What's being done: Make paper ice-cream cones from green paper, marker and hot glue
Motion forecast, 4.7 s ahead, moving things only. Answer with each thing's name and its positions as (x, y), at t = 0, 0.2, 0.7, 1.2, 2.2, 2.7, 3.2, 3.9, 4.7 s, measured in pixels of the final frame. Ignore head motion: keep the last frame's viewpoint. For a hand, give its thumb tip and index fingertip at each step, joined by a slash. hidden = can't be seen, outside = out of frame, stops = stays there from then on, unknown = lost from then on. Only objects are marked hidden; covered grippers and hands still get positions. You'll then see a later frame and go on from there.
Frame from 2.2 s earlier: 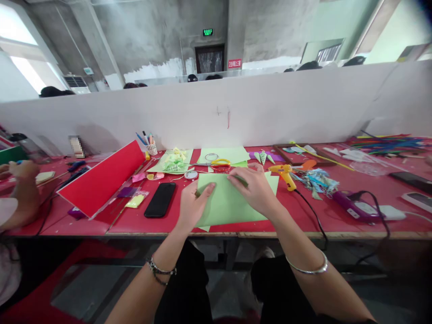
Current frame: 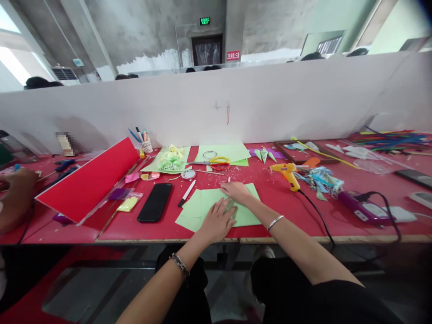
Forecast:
green paper sheet: (231, 205) (230, 206) (230, 207) (228, 208) (232, 207) (234, 206) (241, 215) (236, 204) (232, 203)
left hand: (234, 220)/(236, 208) (229, 224)/(231, 209) (213, 227)/(217, 208) (205, 229)/(213, 208) (206, 230)/(212, 209) (214, 236)/(216, 210) (215, 246)/(220, 212) (213, 185)/(208, 196) (222, 180)/(221, 185)
right hand: (221, 189)/(224, 190) (221, 189)/(224, 191) (221, 189)/(223, 190) (221, 192)/(217, 189) (271, 233)/(266, 227) (239, 233)/(234, 210) (242, 229)/(235, 225) (269, 191)/(266, 180) (257, 161)/(259, 178)

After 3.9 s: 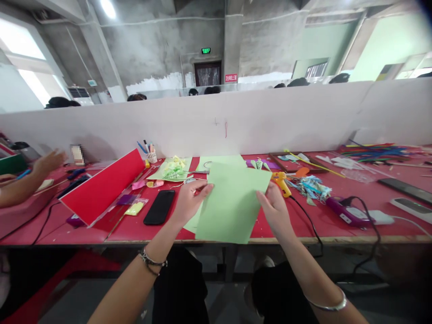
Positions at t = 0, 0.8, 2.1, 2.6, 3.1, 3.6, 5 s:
green paper sheet: (232, 202) (227, 199) (228, 215) (234, 205) (234, 205) (232, 208) (248, 214)
left hand: (212, 185)/(208, 195) (219, 181)/(219, 186) (219, 198)/(217, 200) (221, 199)/(218, 194) (221, 199)/(218, 196) (222, 199)/(218, 196) (245, 212)/(243, 214)
right hand: (258, 191)/(257, 183) (245, 165)/(248, 179) (249, 204)/(250, 192) (226, 222)/(225, 210) (220, 231)/(219, 213) (250, 216)/(251, 204) (249, 212)/(247, 217)

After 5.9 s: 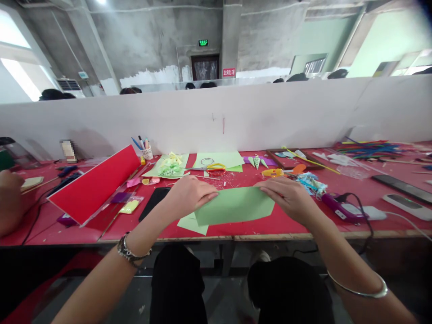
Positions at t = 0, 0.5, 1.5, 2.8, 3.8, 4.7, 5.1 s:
green paper sheet: (235, 205) (233, 220) (230, 190) (221, 203) (224, 187) (235, 192) (222, 196)
left hand: (218, 195)/(214, 198) (219, 201)/(212, 207) (197, 196)/(199, 188) (226, 181)/(218, 186) (172, 172)/(173, 170) (211, 155)/(215, 158) (211, 155)/(202, 170)
right hand: (263, 189)/(254, 189) (246, 194)/(246, 200) (258, 180)/(257, 187) (216, 195)/(223, 186) (272, 163)/(278, 173) (274, 166)/(272, 174) (268, 164)/(269, 175)

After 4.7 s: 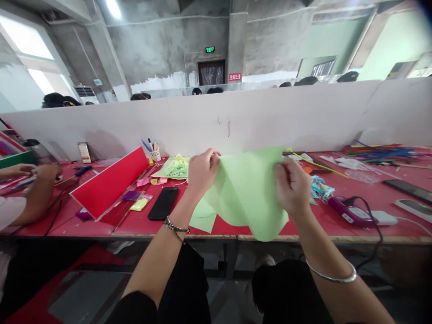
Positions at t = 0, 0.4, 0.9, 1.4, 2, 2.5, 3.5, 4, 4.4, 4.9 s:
green paper sheet: (240, 191) (228, 194) (226, 193) (232, 200) (231, 189) (240, 183) (237, 181) (217, 187) (228, 188) (231, 188)
left hand: (218, 155)/(222, 159) (218, 156)/(209, 169) (218, 154)/(203, 169) (217, 153)/(203, 166) (211, 154)/(199, 169) (201, 188)/(204, 189) (169, 171)/(172, 181) (179, 182)/(181, 182) unknown
right hand: (277, 167)/(275, 174) (272, 165)/(273, 176) (267, 169)/(270, 184) (263, 176)/(272, 191) (269, 175)/(276, 190) (276, 170)/(289, 186) (284, 161)/(293, 178) (239, 194)/(237, 191) (253, 179)/(248, 178) (255, 182)/(254, 183)

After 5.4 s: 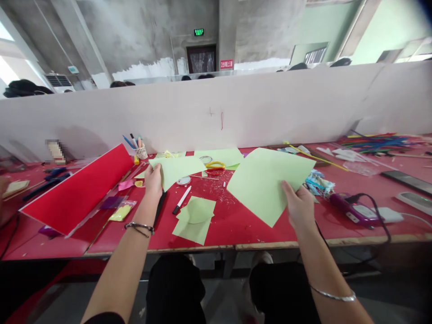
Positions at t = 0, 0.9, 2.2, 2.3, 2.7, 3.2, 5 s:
green paper sheet: (270, 183) (246, 213) (230, 197) (228, 202) (231, 204) (232, 210) (245, 224)
green paper half sheet: (177, 168) (218, 158) stops
green paper scrap with drawn arc: (192, 227) (192, 227) (192, 227) (192, 227) (192, 227) (192, 227) (177, 191)
left hand: (162, 163)/(161, 162) (215, 160)/(215, 159) (214, 199)/(222, 199) (216, 199)/(221, 198) (219, 206)/(224, 208) (211, 203)/(215, 207) (157, 193)/(158, 185)
right hand: (280, 185)/(276, 182) (257, 212)/(258, 204) (246, 221)/(238, 204) (245, 226)/(231, 211) (241, 207)/(242, 190) (240, 199)/(236, 196) (251, 208)/(247, 209)

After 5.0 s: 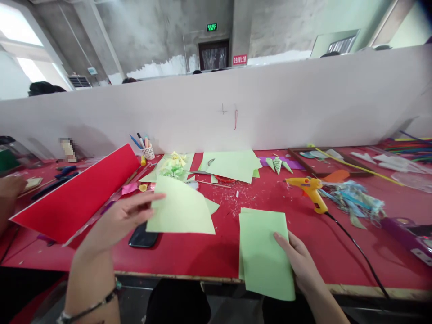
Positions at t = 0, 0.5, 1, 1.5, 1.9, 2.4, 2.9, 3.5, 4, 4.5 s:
green paper sheet: (265, 252) (266, 256) (248, 252) (250, 250) (253, 249) (253, 241) (249, 262) (250, 259) (256, 258) (250, 259)
green paper scrap with drawn arc: (181, 209) (159, 162) (160, 168) stops
left hand: (156, 210)/(160, 197) (162, 175)/(159, 171) (232, 225)/(235, 214) (239, 213)/(230, 230) (243, 213)/(227, 230) (244, 212)/(234, 227) (254, 231)/(247, 233) (240, 229)/(237, 238) (243, 234)/(238, 241) (240, 226)/(236, 231)
right hand: (274, 232)/(267, 229) (275, 232)/(270, 222) (258, 228)/(252, 217) (263, 225)/(256, 211) (263, 212)/(259, 213) (261, 210)/(261, 205) (257, 220)/(257, 228) (264, 222)/(262, 213) (268, 220)/(270, 231) (247, 223)/(247, 227)

